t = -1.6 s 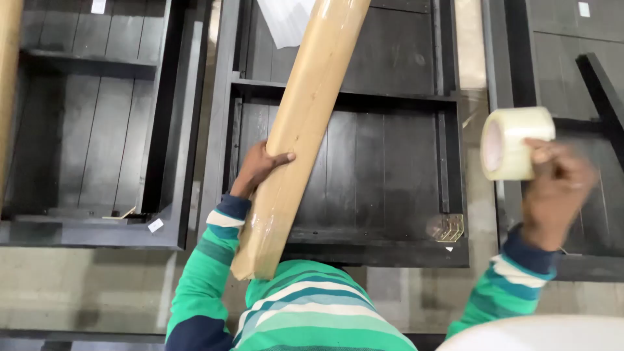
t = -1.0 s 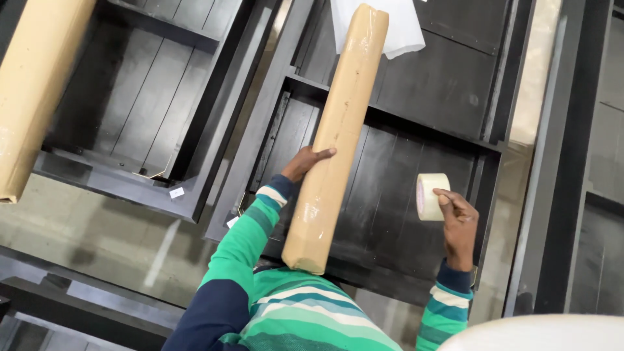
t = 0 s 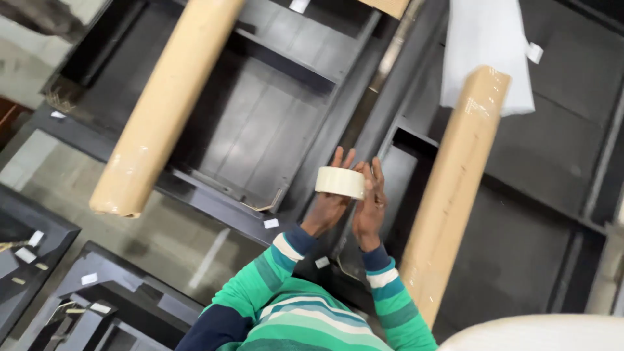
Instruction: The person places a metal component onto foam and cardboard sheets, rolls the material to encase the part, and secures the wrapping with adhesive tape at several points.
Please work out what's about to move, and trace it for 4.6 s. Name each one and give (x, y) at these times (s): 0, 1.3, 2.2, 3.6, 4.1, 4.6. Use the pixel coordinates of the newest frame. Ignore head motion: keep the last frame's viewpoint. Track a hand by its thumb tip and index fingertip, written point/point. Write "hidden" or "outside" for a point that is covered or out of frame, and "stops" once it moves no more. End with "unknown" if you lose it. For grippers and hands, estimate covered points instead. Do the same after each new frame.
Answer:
roll of clear adhesive tape: (340, 182) (297, 197) (293, 196) (271, 234) (285, 260) (291, 260)
corrugated cardboard sheet: (388, 6) outside (480, 15) (437, 170) (409, 233) (399, 224)
left hand: (351, 185)/(340, 148) (339, 179)/(324, 148) (335, 182)/(323, 153) (328, 209)/(324, 174) (332, 242)/(350, 225) (336, 249)/(342, 240)
right hand: (368, 182)/(367, 165) (455, 32)/(467, 28) outside/(616, 46) (496, 308)/(507, 302) outside (407, 293)/(416, 291)

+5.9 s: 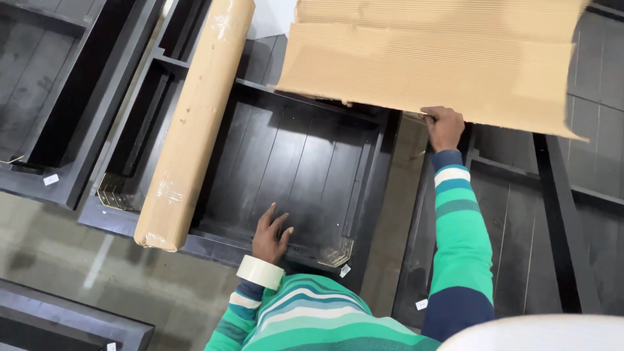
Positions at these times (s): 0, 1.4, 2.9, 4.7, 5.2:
roll of clear adhesive tape: (260, 272) (270, 265) (269, 193) (272, 218) (295, 194)
corrugated cardboard sheet: (429, 63) (421, 229) (396, 224) stops
white foam sheet: (271, 18) (271, 18) (271, 18) outside (408, 147)
left hand: (292, 229)/(286, 215) (286, 213)/(254, 200) (282, 157)/(267, 146) (305, 175)/(274, 152) (323, 119)/(315, 101)
right hand: (427, 115)/(424, 109) (365, 156)/(377, 130) (340, 148)/(337, 135) (526, 93)/(523, 80) (560, 251)/(554, 241)

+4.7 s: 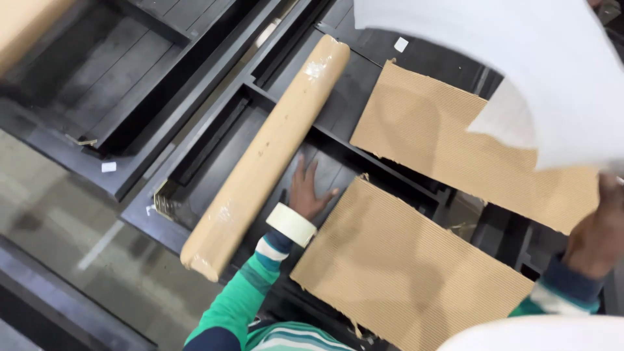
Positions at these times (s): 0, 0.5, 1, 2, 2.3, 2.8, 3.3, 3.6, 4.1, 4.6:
roll of clear adhesive tape: (291, 224) (337, 215) (363, 225) (334, 229) (275, 282) (293, 282) (299, 286) stops
white foam sheet: (527, 59) (461, 196) (496, 266) (501, 235) (383, 216) (415, 234) (418, 230) (412, 234) (420, 238) (407, 229)
black tapered leg with bolts: (570, 268) (570, 268) (570, 268) (570, 268) (570, 268) (570, 268) (570, 268) (570, 268) (570, 268) outside
left hand: (338, 193)/(316, 159) (393, 151)/(400, 133) (428, 222)/(468, 183) (398, 171)/(427, 162) (329, 262)/(343, 258) (337, 269)/(344, 264) (337, 278)/(356, 267) (337, 278)/(360, 265) (337, 281)/(358, 263) (335, 277)/(365, 260)
right hand: (605, 197)/(606, 183) outside outside outside outside outside outside outside outside outside/(574, 348)

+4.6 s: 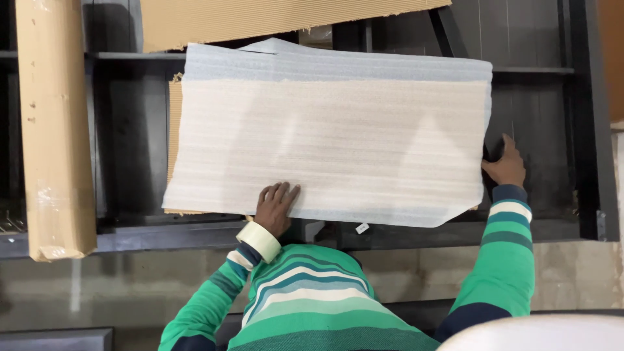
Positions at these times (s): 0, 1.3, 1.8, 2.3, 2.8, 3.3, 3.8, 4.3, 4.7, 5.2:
roll of clear adhesive tape: (258, 241) (268, 241) (275, 241) (278, 240) (268, 245) (267, 246) (266, 241) (266, 242) (261, 232) (270, 158)
white foam sheet: (330, 132) (330, 132) (330, 132) (330, 132) (330, 132) (330, 132) (330, 132) (330, 132) (320, 132) (320, 116)
black tapered leg with bolts: (489, 151) (358, 170) (300, 169) (309, 160) (307, 165) (321, 162) (322, 151) stops
left hand: (284, 216)/(297, 186) (289, 212)/(300, 186) (294, 214)/(303, 186) (302, 207)/(305, 186) (294, 208)/(294, 185) (296, 212)/(292, 191) (297, 211)/(296, 189) (294, 211)/(296, 189) (293, 198)/(294, 183) (303, 124)/(292, 125)
right hand: (479, 162)/(507, 132) (404, 177)/(413, 147) (352, 173)/(348, 144) (345, 163)/(344, 138) (344, 177)/(347, 148) (353, 175)/(353, 146) (352, 156)/(350, 138) (351, 167)/(349, 141) (347, 174)/(349, 148) (381, 159)/(385, 145)

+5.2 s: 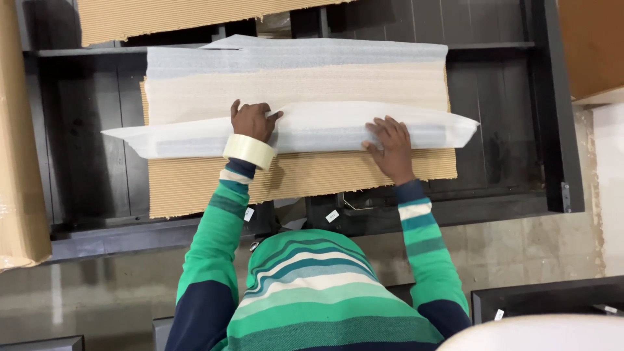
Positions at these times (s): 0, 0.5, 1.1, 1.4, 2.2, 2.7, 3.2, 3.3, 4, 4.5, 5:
roll of clear adhesive tape: (249, 151) (266, 187) (268, 180) (267, 184) (281, 181) (290, 189) (286, 187) stops
white foam sheet: (297, 102) (294, 105) (301, 106) (291, 109) (293, 105) (307, 118) (305, 114) (303, 114) (307, 109) (310, 106) (313, 110)
black tapered leg with bolts: (556, 93) (556, 93) (556, 93) (592, 50) (467, 16) (331, 79) (333, 111) (336, 110) (320, 102) (314, 111) (291, 130)
left hand: (280, 113)/(269, 114) (314, 152)/(302, 127) (307, 158)/(298, 131) (304, 146)/(291, 135) (310, 137)/(297, 137) (315, 149)/(303, 144) (314, 146)/(302, 139) stops
right hand: (363, 142)/(366, 127) (364, 126)/(370, 130) (537, 129)/(575, 117) (537, 147)/(581, 138) (446, 75)/(463, 58) (372, 39)/(384, 1) (330, 76)/(325, 72) (325, 83)/(320, 81) (306, 91)/(304, 110) (328, 115)/(325, 89) (309, 132)/(307, 102)

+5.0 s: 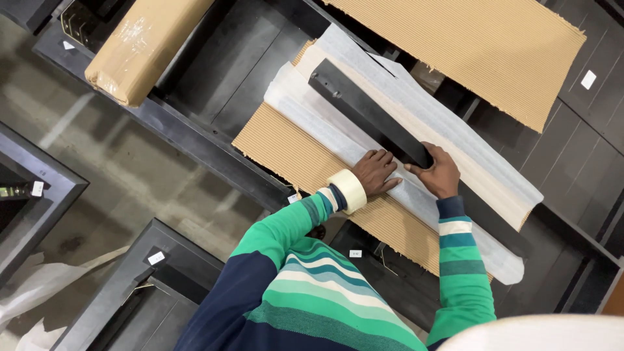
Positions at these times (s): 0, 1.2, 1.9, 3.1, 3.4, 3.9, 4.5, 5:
roll of clear adhesive tape: (347, 190) (299, 160) (297, 143) (298, 168) (331, 168) (349, 166) (351, 154) (353, 151)
white foam sheet: (402, 151) (403, 144) (403, 144) (415, 134) (398, 165) (393, 167) stops
black tapered leg with bolts: (419, 156) (393, 149) (410, 160) (407, 137) hidden hidden hidden hidden
left hand: (400, 180)/(394, 165) (331, 113)/(297, 95) (321, 92)/(304, 80) (332, 120)/(318, 98) (383, 135)/(380, 106) (394, 171)/(413, 134) (374, 165)/(411, 134) (373, 163)/(410, 134)
right hand: (405, 166)/(422, 144) (492, 205)/(500, 198) (524, 253)/(523, 247) (484, 154)/(493, 147) (458, 218)/(451, 210) (423, 214)/(424, 214) (420, 200)/(441, 183) (406, 194)/(432, 159)

